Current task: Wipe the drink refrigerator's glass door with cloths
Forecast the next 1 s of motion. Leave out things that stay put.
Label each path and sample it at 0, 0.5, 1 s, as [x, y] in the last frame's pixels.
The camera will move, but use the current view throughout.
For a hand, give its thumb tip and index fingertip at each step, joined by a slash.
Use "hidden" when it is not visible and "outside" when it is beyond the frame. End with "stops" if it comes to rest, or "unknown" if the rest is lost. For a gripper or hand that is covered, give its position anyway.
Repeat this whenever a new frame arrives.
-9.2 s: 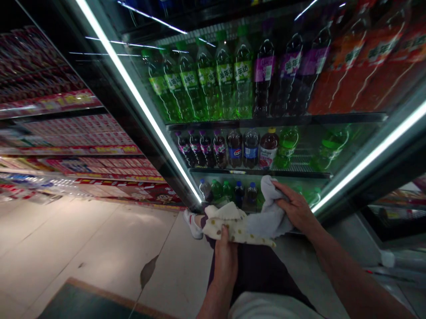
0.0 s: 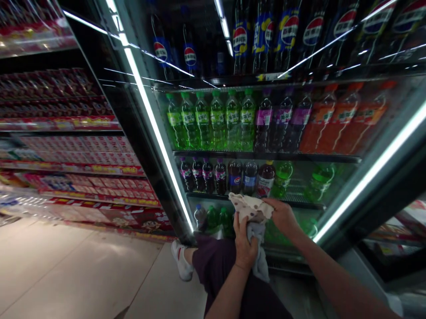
cream polka-dot cloth: [252, 207] [294, 204] [396, 122]
gray cloth: [258, 248] [256, 252] [252, 242]
left hand: [251, 237]/[246, 217] [246, 234]/[243, 218] [243, 231]/[240, 217]
right hand: [270, 212]/[259, 202] [307, 191]/[300, 187] [355, 130]/[398, 103]

